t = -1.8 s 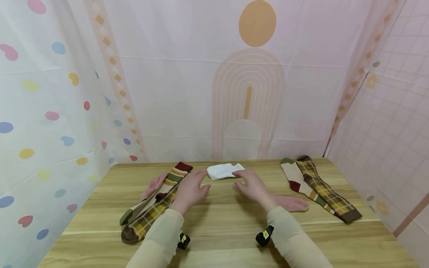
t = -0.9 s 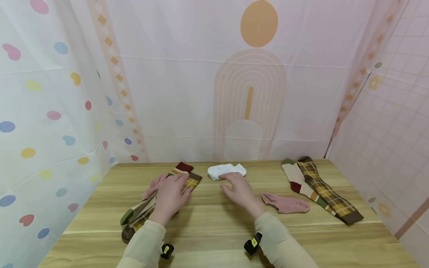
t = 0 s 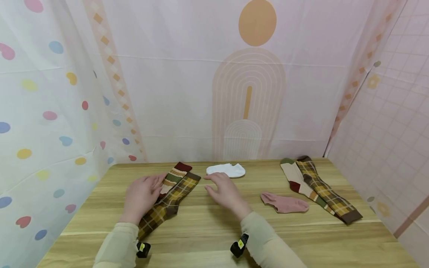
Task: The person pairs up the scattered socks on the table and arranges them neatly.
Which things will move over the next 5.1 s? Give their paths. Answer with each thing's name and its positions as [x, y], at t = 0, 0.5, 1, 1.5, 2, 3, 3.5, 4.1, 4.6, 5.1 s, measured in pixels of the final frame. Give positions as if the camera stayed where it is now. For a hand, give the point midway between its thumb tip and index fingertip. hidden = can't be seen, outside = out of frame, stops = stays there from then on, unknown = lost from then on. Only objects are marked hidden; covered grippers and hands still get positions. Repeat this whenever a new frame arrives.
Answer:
pink ankle sock: [158, 180] [158, 180] [153, 187] [153, 184] [166, 182] [203, 198] [204, 204] stops
left hand: [150, 181] [140, 187] [138, 193] [136, 187] [146, 183] [181, 198] [178, 197] [177, 199] [180, 204] [182, 209]
right hand: [195, 181] [192, 184] [191, 185] [191, 185] [194, 182] [206, 180] [209, 179] [209, 184] [209, 188] [209, 192]

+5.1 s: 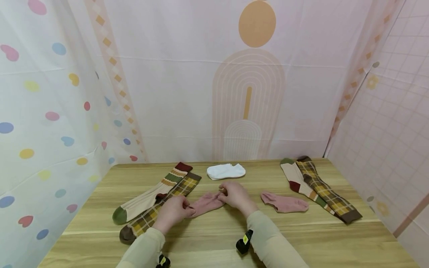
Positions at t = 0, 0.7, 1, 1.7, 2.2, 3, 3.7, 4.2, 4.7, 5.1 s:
pink ankle sock: [206, 203] [206, 199] [207, 196] [212, 193] [217, 193] [222, 187] [226, 187] stops
left hand: [182, 209] [180, 198] [181, 195] [185, 190] [190, 190] [198, 182] stops
right hand: [210, 191] [211, 193] [213, 189] [219, 186] [223, 185] [229, 181] [232, 181] [235, 180] [240, 177] [247, 178]

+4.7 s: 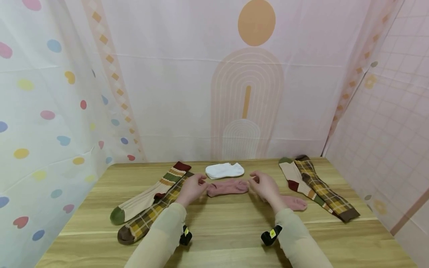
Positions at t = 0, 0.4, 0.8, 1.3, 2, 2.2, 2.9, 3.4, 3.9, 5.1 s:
pink ankle sock: [292, 203] [292, 203] [292, 203] [292, 203] [292, 203] [278, 207] [276, 207] [272, 205] [260, 204] [255, 209]
left hand: [198, 180] [200, 181] [204, 185] [210, 192] [217, 199] [219, 200] [227, 204] [229, 204] [225, 202] [231, 208]
right hand: [239, 176] [246, 178] [250, 183] [252, 187] [251, 193] [252, 194] [251, 190] [251, 182] stops

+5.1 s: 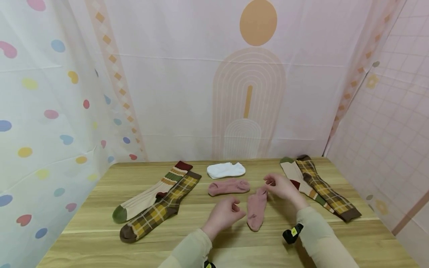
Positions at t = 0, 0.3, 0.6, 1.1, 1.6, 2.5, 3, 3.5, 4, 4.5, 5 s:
pink ankle sock: [257, 208] [257, 208] [257, 208] [257, 209] [258, 210] [246, 197] [237, 193] [233, 188] [230, 186] stops
left hand: [233, 207] [238, 212] [240, 215] [241, 220] [239, 220] [221, 201] [211, 194] [205, 186] [201, 182] [203, 180] [203, 179]
right hand: [254, 182] [249, 186] [248, 186] [250, 190] [251, 192] [251, 184] [246, 184] [241, 179] [238, 178] stops

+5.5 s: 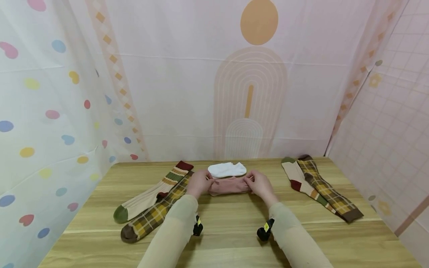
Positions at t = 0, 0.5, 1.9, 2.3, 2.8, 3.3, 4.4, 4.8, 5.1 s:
pink ankle sock: [229, 185] [229, 185] [229, 187] [229, 183] [227, 177] stops
left hand: [203, 180] [203, 179] [214, 198] [214, 192] [210, 189] [211, 187] [213, 182] [215, 183] [216, 185]
right hand: [236, 178] [237, 177] [229, 188] [227, 184] [226, 180] [225, 177] [232, 177] [238, 178] [244, 179]

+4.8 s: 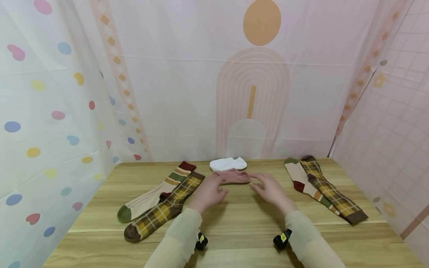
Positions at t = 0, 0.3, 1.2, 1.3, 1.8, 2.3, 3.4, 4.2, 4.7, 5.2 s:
cream striped sock with green toe: [305, 186] [305, 186] [305, 186] [305, 186] [305, 186] [299, 182] [288, 196] [285, 210] stops
brown and yellow plaid sock: [329, 191] [329, 191] [329, 191] [329, 191] [329, 191] [329, 191] [315, 189] [307, 196] stops
left hand: [217, 184] [218, 185] [229, 189] [230, 189] [235, 193] [241, 196] [243, 196] [247, 193] [249, 194] [252, 196]
right hand: [241, 179] [247, 180] [271, 179] [275, 179] [283, 184] [290, 188] [289, 204] [290, 215] [292, 217] [291, 219]

